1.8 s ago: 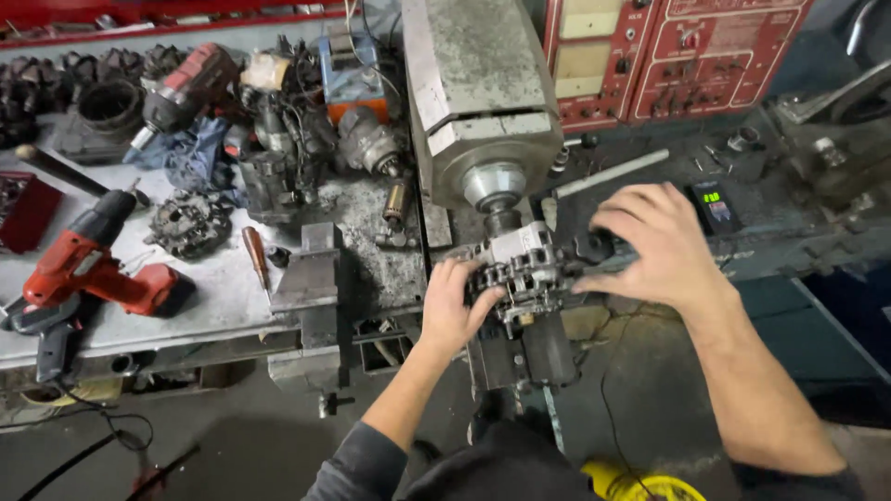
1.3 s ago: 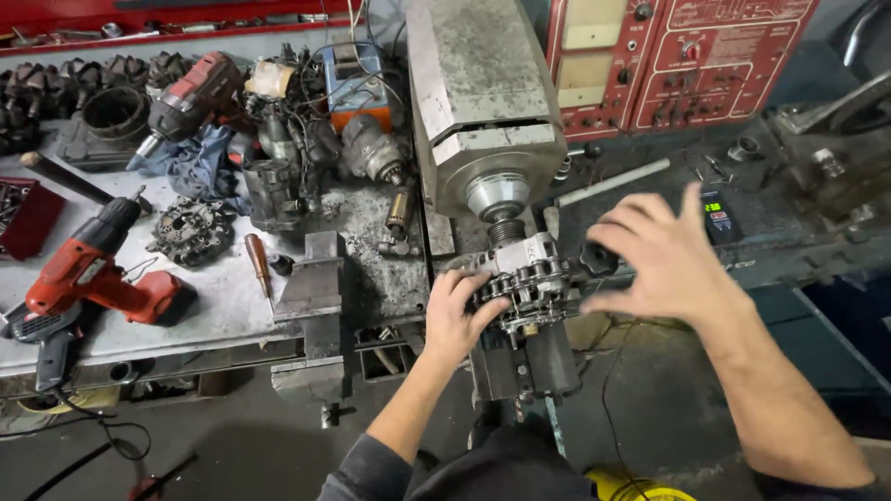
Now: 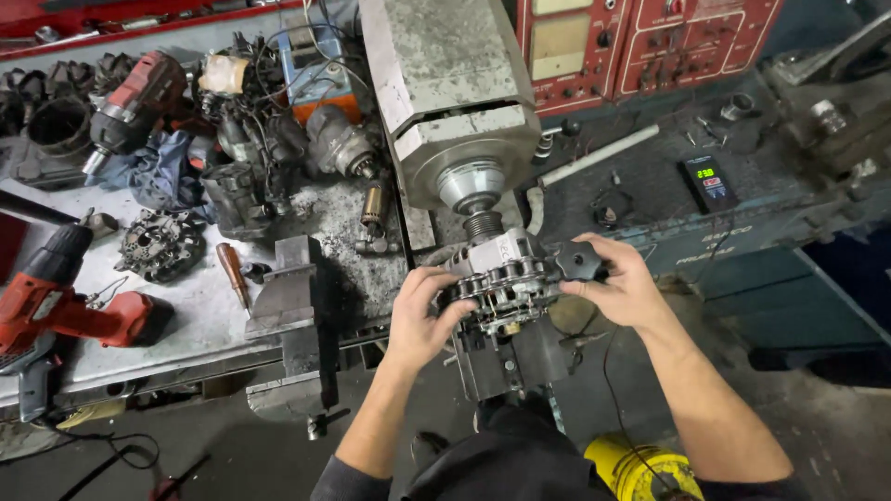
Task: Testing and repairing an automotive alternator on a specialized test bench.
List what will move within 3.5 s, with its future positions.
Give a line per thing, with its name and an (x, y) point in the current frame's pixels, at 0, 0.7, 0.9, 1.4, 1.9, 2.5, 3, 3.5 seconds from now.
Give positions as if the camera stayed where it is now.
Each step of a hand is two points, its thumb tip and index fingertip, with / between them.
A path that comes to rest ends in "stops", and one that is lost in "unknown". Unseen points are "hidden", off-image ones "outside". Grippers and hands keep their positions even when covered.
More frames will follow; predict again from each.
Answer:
chain clamp with black knob: (518, 271) (510, 266) (509, 268) (499, 266) (511, 277) (484, 359) (479, 409) (442, 407)
left hand: (475, 306)/(456, 277) (476, 297)/(454, 270) (477, 297)/(454, 269) (475, 295)/(454, 267) (477, 302)/(459, 273) (448, 350)/(434, 317) (457, 402)/(446, 374) (470, 339)/(441, 293)
right hand: (562, 289)/(567, 256) (570, 277)/(558, 224) (553, 294)/(553, 252) (552, 322)/(564, 278) (557, 289)/(561, 258) (533, 382)/(544, 334) (541, 416)/(547, 371) (593, 332)/(593, 280)

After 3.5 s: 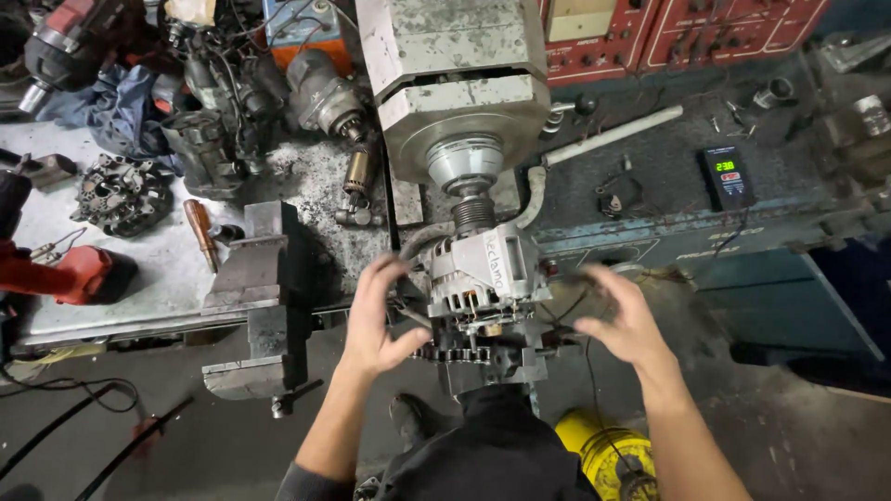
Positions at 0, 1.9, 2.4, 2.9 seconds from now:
silver alternator: (482, 276) hidden hidden (340, 376)
right hand: (565, 333)/(572, 279) (529, 283)/(508, 249) outside (407, 367)/(400, 335)

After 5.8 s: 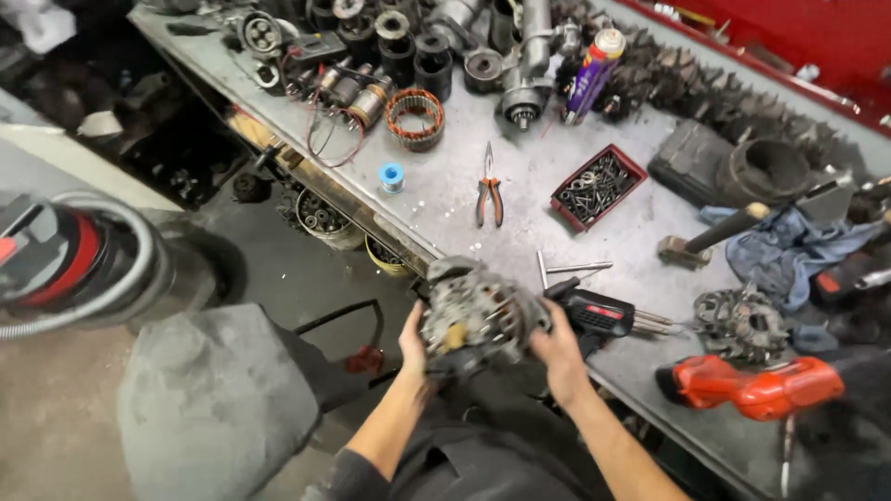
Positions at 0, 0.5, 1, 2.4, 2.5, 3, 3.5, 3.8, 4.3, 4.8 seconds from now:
silver alternator: (477, 320) (498, 279) (502, 272) (501, 257) (501, 257) (497, 258) (498, 251) (490, 251) (496, 257) (498, 257)
black power cord: (487, 390) (487, 390) (487, 390) (491, 369) (488, 370) (469, 318) stops
left hand: (419, 306)/(455, 302) (464, 246)/(496, 265) (452, 242)/(457, 251) (453, 234)/(460, 218) (459, 245)/(461, 218) (482, 294)/(474, 194) (482, 293)/(491, 194) (465, 292)/(473, 190) (456, 308)/(454, 227) (450, 275)/(443, 236)
right hand: (541, 350)/(541, 311) (552, 307)/(534, 297) (548, 309)/(544, 299) (532, 392)/(518, 391) (529, 391)/(515, 390) (509, 286)/(525, 264) (496, 260)/(511, 253) (502, 273)/(522, 253) (520, 288)/(551, 264) (527, 285)/(560, 258)

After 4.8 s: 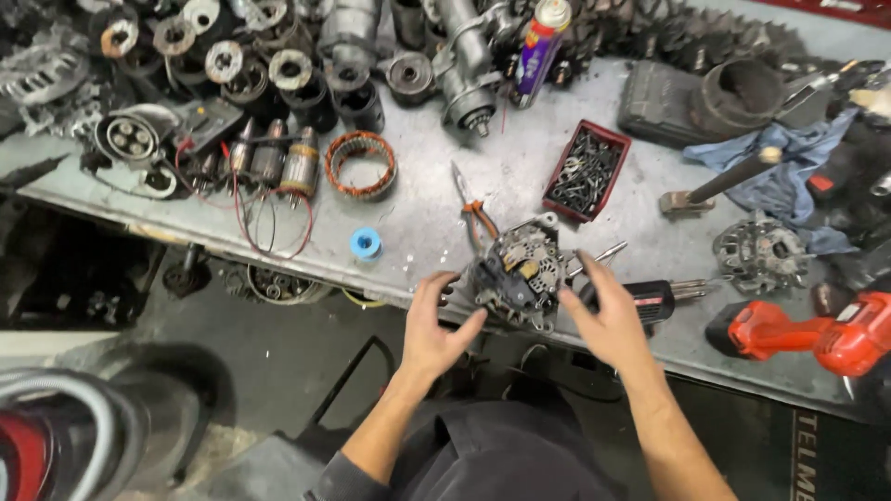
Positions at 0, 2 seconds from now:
silver alternator: (522, 274) (488, 253)
black power cord: (550, 379) (488, 359)
left hand: (482, 315)/(456, 275) (394, 432)/(397, 434)
right hand: (564, 294)/(586, 252) (566, 334)/(555, 353)

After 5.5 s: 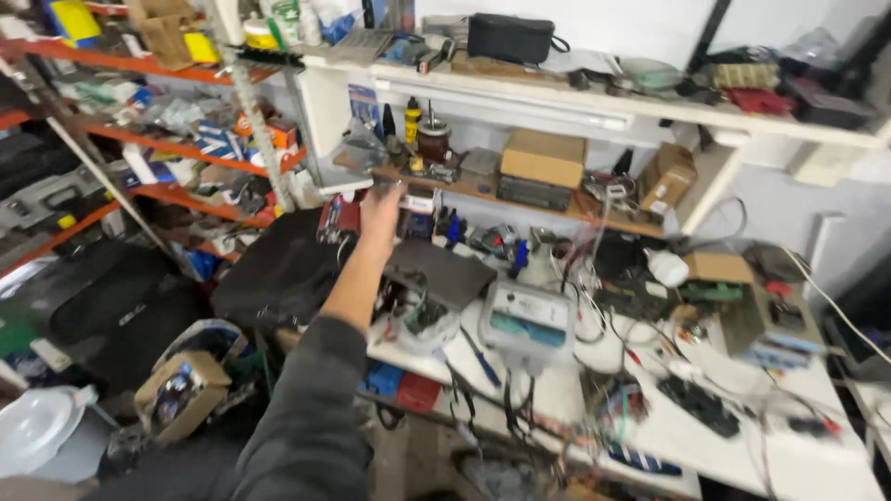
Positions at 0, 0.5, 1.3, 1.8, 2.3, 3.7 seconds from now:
left hand: (402, 190)/(399, 187) (421, 71)/(419, 86) outside unknown

